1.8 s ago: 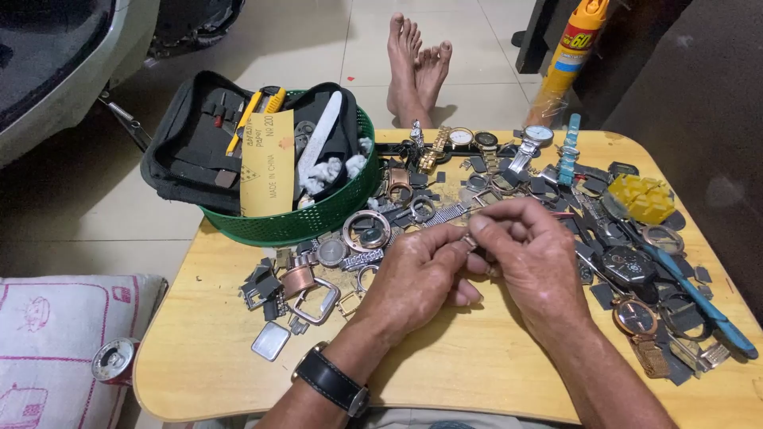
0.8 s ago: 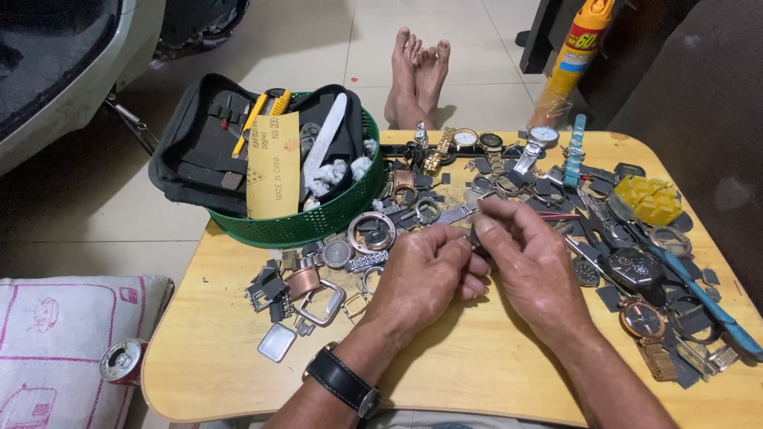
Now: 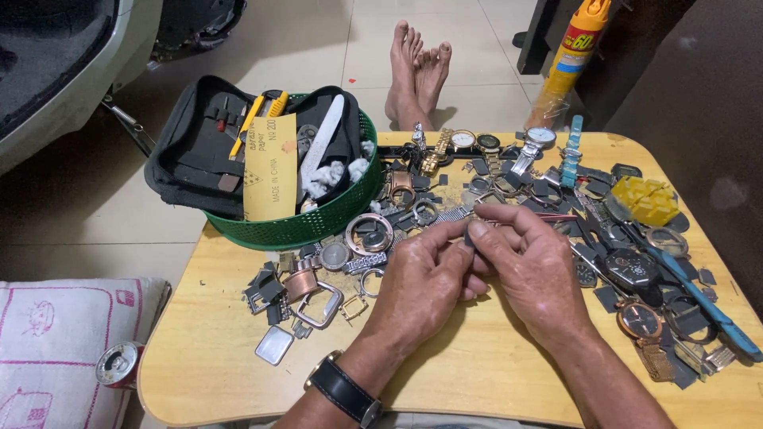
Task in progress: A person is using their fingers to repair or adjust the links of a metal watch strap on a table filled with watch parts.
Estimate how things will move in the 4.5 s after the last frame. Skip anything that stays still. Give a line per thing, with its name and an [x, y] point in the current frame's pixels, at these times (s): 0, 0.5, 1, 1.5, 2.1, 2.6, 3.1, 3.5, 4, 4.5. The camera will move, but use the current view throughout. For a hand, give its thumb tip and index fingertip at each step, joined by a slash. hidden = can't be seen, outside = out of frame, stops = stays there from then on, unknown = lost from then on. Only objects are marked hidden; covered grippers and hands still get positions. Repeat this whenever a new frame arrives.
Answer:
rose-gold metal link watch strap: [471, 232] [477, 249] [481, 242] [481, 250] [482, 249] [479, 248] [475, 235] [476, 236] [474, 244] [481, 250]
small dark sandpaper piece: [469, 238] [478, 234] [474, 243] [482, 231] [483, 230] [480, 236] [472, 241] [471, 242] [473, 235] [477, 235]
left hand: [464, 248]/[474, 230] [471, 260]/[476, 232] [472, 260]/[475, 233] [473, 265]/[481, 242] [480, 264]/[484, 242] [477, 258]/[481, 244] [475, 257]/[487, 243] [478, 261]/[470, 227] [481, 266]/[481, 229] [484, 269]/[484, 227]
right hand: [470, 230]/[477, 211] [492, 223]/[497, 209] [484, 229]/[505, 205] [490, 222]/[498, 210] [494, 225]/[498, 209] [490, 225]/[498, 213] [480, 235]/[477, 218] [481, 239]/[481, 211] [482, 231]/[481, 213] [485, 229]/[489, 206]

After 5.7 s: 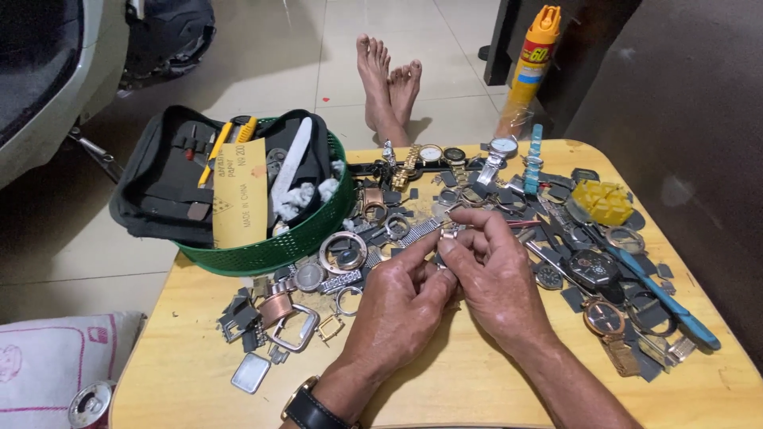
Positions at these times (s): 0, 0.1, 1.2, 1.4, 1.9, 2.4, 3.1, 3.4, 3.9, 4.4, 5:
rose-gold metal link watch strap: [446, 245] [445, 247] [448, 240] [446, 244] [447, 259] [443, 257] [448, 265] [452, 262] [448, 250] [452, 267] [452, 266]
small dark sandpaper piece: [440, 257] [441, 254] hidden hidden [447, 245] [441, 253] [444, 248] [451, 243] [449, 248] [446, 253] hidden
left hand: [449, 278]/[439, 235] [451, 279]/[447, 241] [447, 279]/[438, 234] [449, 278]/[444, 236] [450, 281]/[445, 248] [446, 281]/[443, 240] [450, 284]/[451, 267] [452, 284]/[456, 286] [453, 280]/[454, 289] [429, 254]/[439, 269] [447, 263]/[438, 269]
right hand: [445, 250]/[453, 216] [450, 244]/[456, 218] [443, 253]/[455, 212] [444, 248]/[457, 217] [455, 241]/[459, 222] [448, 247]/[454, 221] [454, 241]/[458, 223] [456, 239]/[459, 222] [445, 254]/[454, 217] [458, 242]/[464, 213] [452, 267]/[441, 230]

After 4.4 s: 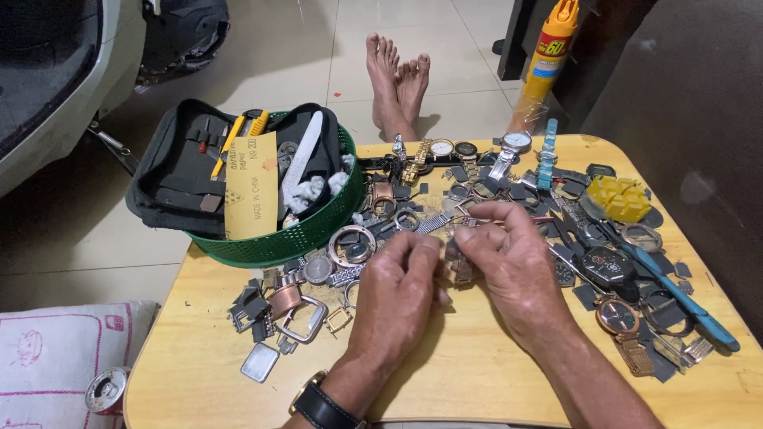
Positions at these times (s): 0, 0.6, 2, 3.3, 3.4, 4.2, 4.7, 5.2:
rose-gold metal link watch strap: [459, 262] [459, 260] [453, 247] [456, 256] [459, 257] [455, 248] [459, 253] [460, 236]
left hand: [435, 248]/[445, 263] [453, 257]/[444, 264] [448, 261]/[438, 237] [450, 272]/[457, 233] [451, 273]/[459, 235] [451, 269]/[445, 236] [453, 271]/[464, 277] [452, 260]/[459, 278]
right hand: [465, 237]/[472, 207] [458, 261]/[448, 224] [453, 231]/[469, 215] [469, 238]/[477, 213] [468, 237]/[477, 213] [470, 241]/[476, 210] [464, 236]/[474, 216] [458, 245]/[468, 213]

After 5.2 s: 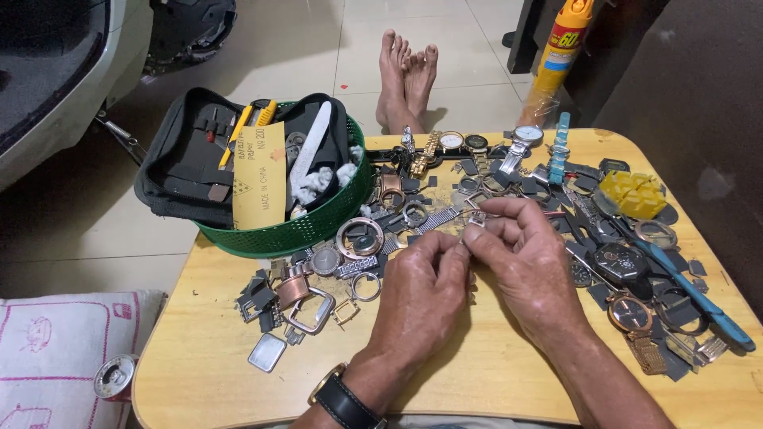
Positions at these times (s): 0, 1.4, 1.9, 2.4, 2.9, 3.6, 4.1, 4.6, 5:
rose-gold metal link watch strap: [475, 229] [477, 245] [474, 248] [476, 253] [458, 248] [465, 252] [455, 245] [458, 262] [460, 242]
small dark sandpaper piece: hidden [475, 232] [472, 237] [474, 237] [469, 242] hidden hidden [468, 248] [468, 232]
left hand: [466, 252]/[473, 271] [475, 263]/[481, 274] [467, 265]/[473, 276] [483, 275]/[474, 285] [469, 263]/[465, 270] [458, 234]/[459, 261] [439, 225]/[447, 254] [456, 232]/[459, 248] [458, 255]/[464, 223]
right hand: [471, 238]/[482, 205] [484, 227]/[491, 207] [483, 232]/[488, 210] [486, 231]/[485, 212] [476, 244]/[473, 231] [476, 249]/[473, 225] [472, 250]/[472, 236] [484, 245]/[477, 225] [465, 246]/[473, 213]

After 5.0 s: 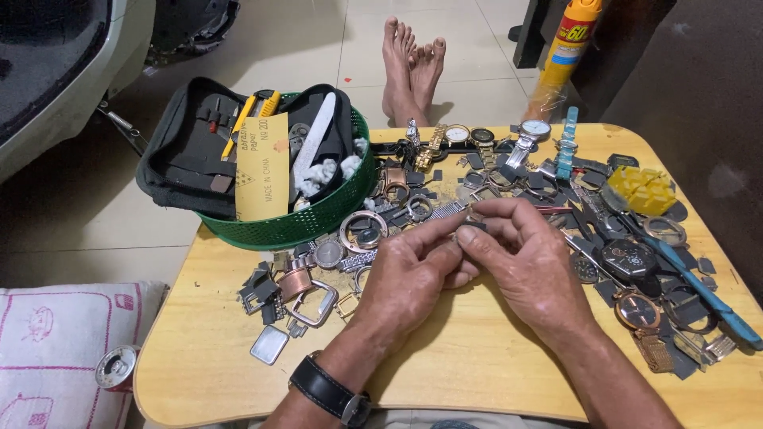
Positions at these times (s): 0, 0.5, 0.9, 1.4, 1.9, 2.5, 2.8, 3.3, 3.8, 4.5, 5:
rose-gold metal link watch strap: [461, 237] [468, 243] [471, 238] [477, 249] [470, 234] [462, 228] [475, 225] [468, 240] [474, 242] stops
small dark sandpaper piece: [470, 226] [467, 232] hidden hidden hidden [462, 234] [468, 237] [466, 234] [468, 239] stops
left hand: [459, 250]/[466, 217] [471, 257]/[462, 218] [472, 261]/[459, 212] [475, 271]/[468, 213] [472, 269]/[460, 213] [460, 259]/[433, 191] [462, 270]/[440, 190] [464, 268]/[449, 213] [477, 264]/[475, 237] [475, 271]/[482, 239] [477, 272]/[478, 221]
right hand: [467, 241]/[475, 208] [476, 233]/[480, 213] [477, 236]/[477, 209] [481, 227]/[483, 210] [472, 243]/[478, 204] [457, 247]/[473, 213] [466, 248]/[474, 205] [474, 238]/[471, 214] [481, 235]/[484, 207] stops

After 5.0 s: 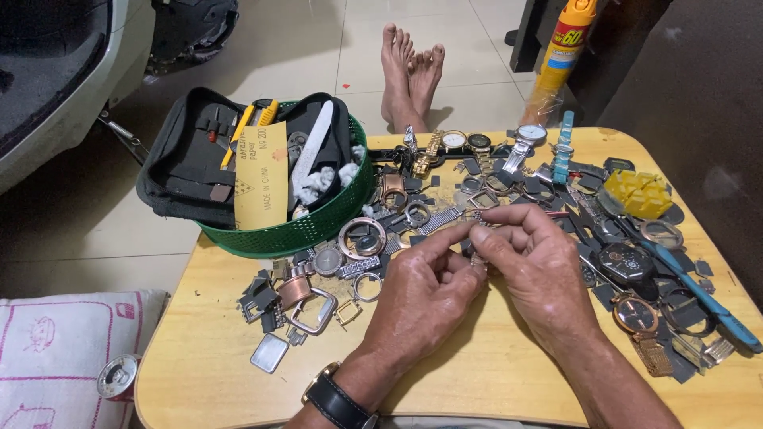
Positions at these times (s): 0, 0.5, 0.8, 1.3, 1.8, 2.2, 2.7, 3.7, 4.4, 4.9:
rose-gold metal link watch strap: [477, 244] [481, 252] [471, 240] [478, 229] [478, 229] [477, 239] [478, 230] [473, 243] stops
left hand: [476, 276]/[476, 225] [480, 273]/[481, 238] [475, 259]/[479, 269] [479, 260]/[483, 271] [477, 257]/[484, 267] [477, 266]/[484, 267] [479, 266]/[485, 272] [475, 267]/[483, 249] [472, 262]/[461, 226] [469, 262]/[458, 223]

